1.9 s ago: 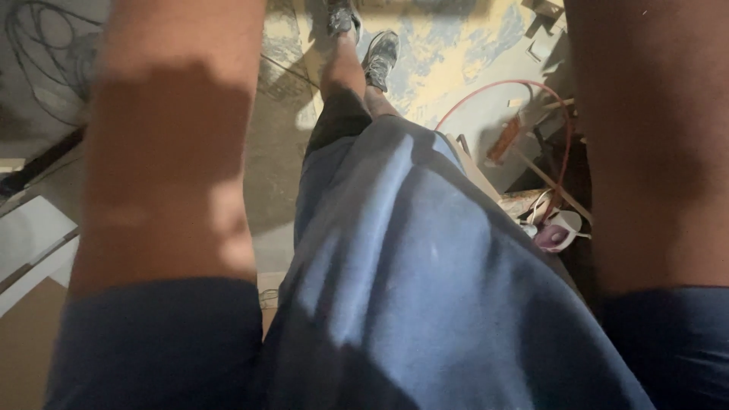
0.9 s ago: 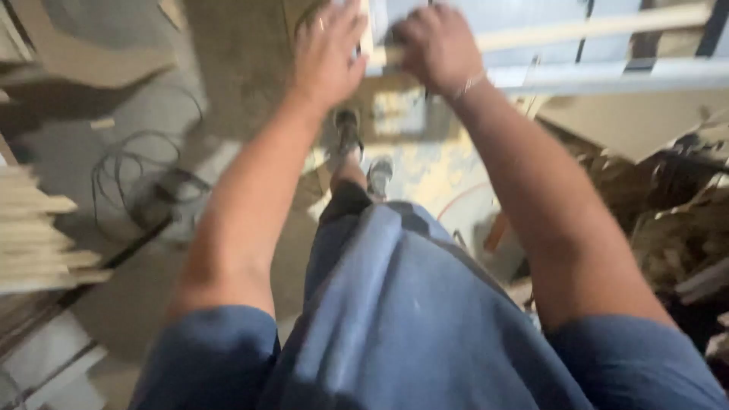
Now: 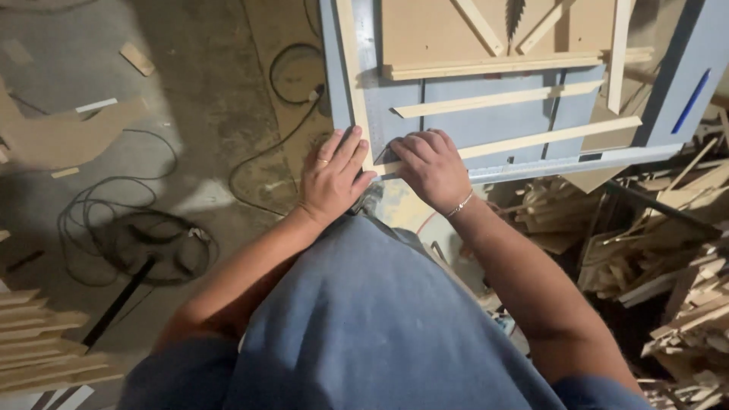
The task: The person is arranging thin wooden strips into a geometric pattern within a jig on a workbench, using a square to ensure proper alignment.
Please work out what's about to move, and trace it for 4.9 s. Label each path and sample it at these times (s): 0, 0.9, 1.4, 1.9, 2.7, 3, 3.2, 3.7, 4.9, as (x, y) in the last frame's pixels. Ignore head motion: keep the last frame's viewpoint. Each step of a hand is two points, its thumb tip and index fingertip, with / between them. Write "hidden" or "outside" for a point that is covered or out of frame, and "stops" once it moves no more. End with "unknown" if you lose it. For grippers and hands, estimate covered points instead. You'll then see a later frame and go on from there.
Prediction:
short mitered wooden strip: (351, 63) (347, 92) (329, 43) (329, 53) (474, 142) (406, 218) (494, 157) (497, 172) (485, 159)
long mitered wooden strip: (507, 145) (513, 156) (512, 150) (507, 146) (602, 149) (441, 62) (460, 78) (319, 86) (343, 94)
left hand: (377, 172)/(367, 142) (357, 145)/(339, 130) (348, 146)/(323, 136) (340, 144)/(328, 144) (382, 255)/(360, 257) (357, 210)/(335, 214) (380, 219)/(357, 205) (330, 163)/(334, 137) (358, 152)/(354, 132)
right hand: (395, 168)/(392, 144) (486, 175)/(498, 149) (494, 158)/(498, 147) (501, 146)/(500, 143) (489, 186)/(496, 186) (407, 238)/(413, 181) (398, 205)/(399, 187) (473, 176)/(477, 172) (455, 170)/(464, 170)

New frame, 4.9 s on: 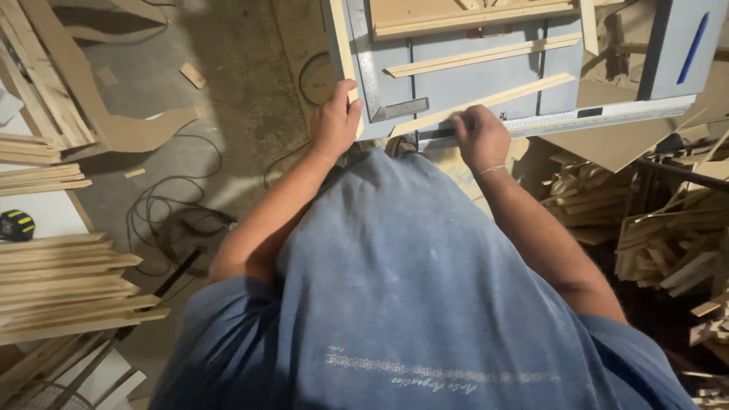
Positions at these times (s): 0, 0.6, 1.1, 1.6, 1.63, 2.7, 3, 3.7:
short mitered wooden strip: (481, 105) (457, 110) (459, 108) (456, 109) (455, 109) (451, 109) stops
long mitered wooden strip: (344, 48) (350, 69) (358, 79) (363, 98) (363, 98) (361, 104) stops
left hand: (360, 101)/(356, 83) (362, 113)/(355, 92) (372, 137)/(361, 90) (364, 136)/(360, 90) (361, 136)/(359, 91) (360, 135)/(356, 94) (356, 132)/(355, 98) (368, 129)/(356, 97)
right hand: (453, 119)/(461, 117) (415, 120)/(419, 124) (407, 126)/(409, 105) (395, 121)/(387, 101) (393, 120)/(387, 101) (389, 127)/(385, 100) stops

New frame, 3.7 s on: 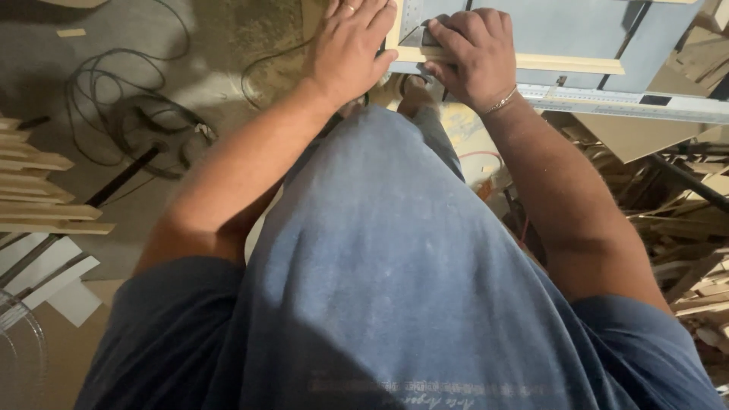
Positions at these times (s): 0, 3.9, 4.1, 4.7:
short mitered wooden strip: (516, 61) (402, 5) (514, 39) (526, 29)
long mitered wooden strip: (395, 23) outside outside outside
left hand: (395, 55)/(392, 4) outside (377, 15)/outside (391, 2)/outside
right hand: (424, 67)/(430, 23) (419, 35)/(426, 23) (414, 42)/(423, 19) (421, 24)/outside

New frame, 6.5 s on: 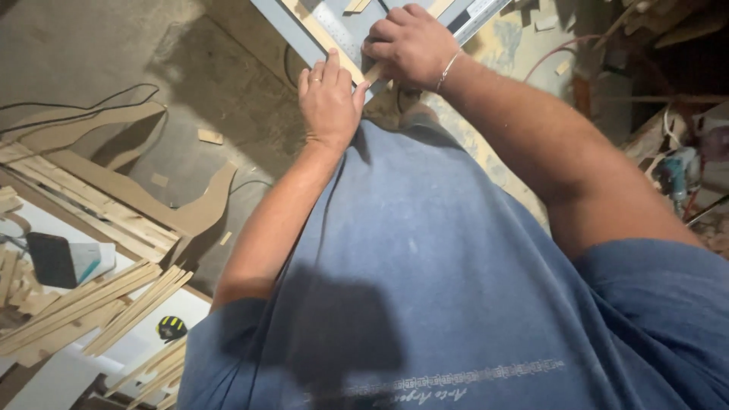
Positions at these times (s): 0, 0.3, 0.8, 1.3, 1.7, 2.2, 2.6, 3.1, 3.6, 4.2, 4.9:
long mitered wooden strip: (318, 32) (314, 29) (314, 33) (320, 38) (321, 39) (325, 38) (325, 39) (329, 43) (324, 36) stops
left hand: (366, 85)/(344, 77) (365, 84)/(343, 76) (360, 87)/(343, 81) (346, 86)/(341, 75) (344, 86)/(343, 71) (366, 95)/(346, 66) (363, 83)/(346, 68) (361, 86)/(348, 68) (353, 89)/(346, 63) (360, 76)/(344, 68) (362, 89)/(347, 73)
right hand: (370, 72)/(366, 49) (374, 67)/(363, 44) (375, 110)/(372, 82) (377, 99)/(374, 82) (378, 108)/(369, 85) (384, 102)/(367, 82) (385, 96)/(371, 83) (384, 92)/(377, 84) (390, 95)/(372, 73) (399, 101)/(374, 77) (394, 107)/(373, 76)

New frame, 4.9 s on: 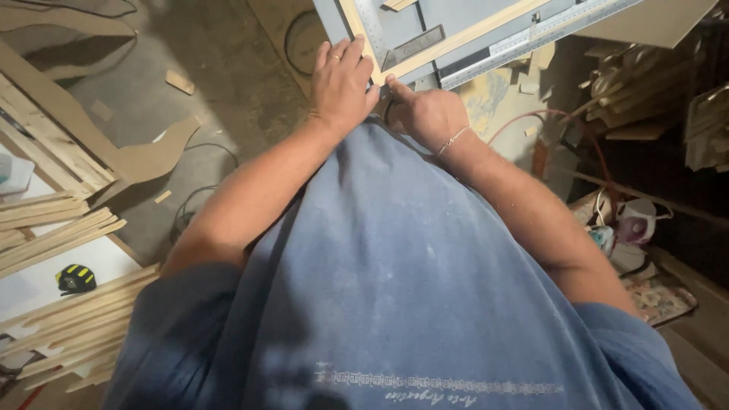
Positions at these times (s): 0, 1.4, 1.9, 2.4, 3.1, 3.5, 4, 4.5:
short mitered wooden strip: (473, 32) (424, 60) (428, 60) (441, 52) (467, 38) stops
long mitered wooden strip: (355, 23) (353, 25) (352, 16) outside (348, 15) (352, 23) stops
right hand: (399, 115)/(389, 80) (383, 132)/(379, 103) (391, 126)/(388, 95) (391, 124)/(393, 85) (402, 129)/(387, 80) (396, 115)/(387, 81) stops

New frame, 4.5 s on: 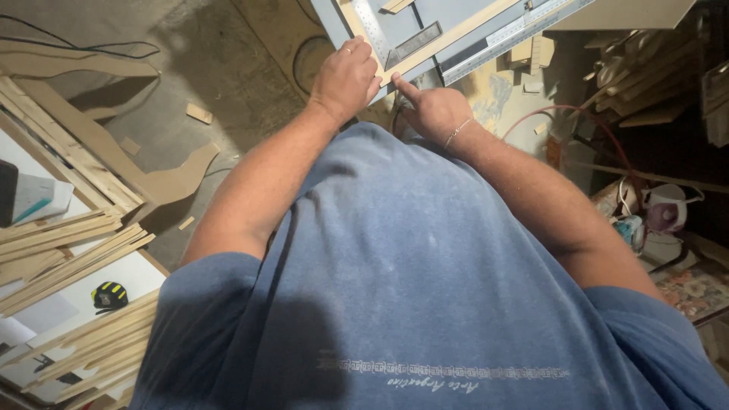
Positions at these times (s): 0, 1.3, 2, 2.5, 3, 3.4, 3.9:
long mitered wooden strip: (355, 25) outside outside stops
short mitered wooden strip: (398, 5) (398, 5) (398, 5) (398, 5) (398, 5) outside (502, 29)
left hand: (380, 81)/(371, 69) (385, 81)/(371, 64) (612, 266)/(605, 285) outside/(701, 294) (375, 74)/(365, 68) (375, 62)/(362, 68) (404, 94)/(394, 89)
right hand: (404, 109)/(393, 78) (477, 45)/(472, 19) (537, 8)/(527, 5) (542, 13)/(536, 9) outside outside (511, 25)/(516, 19)

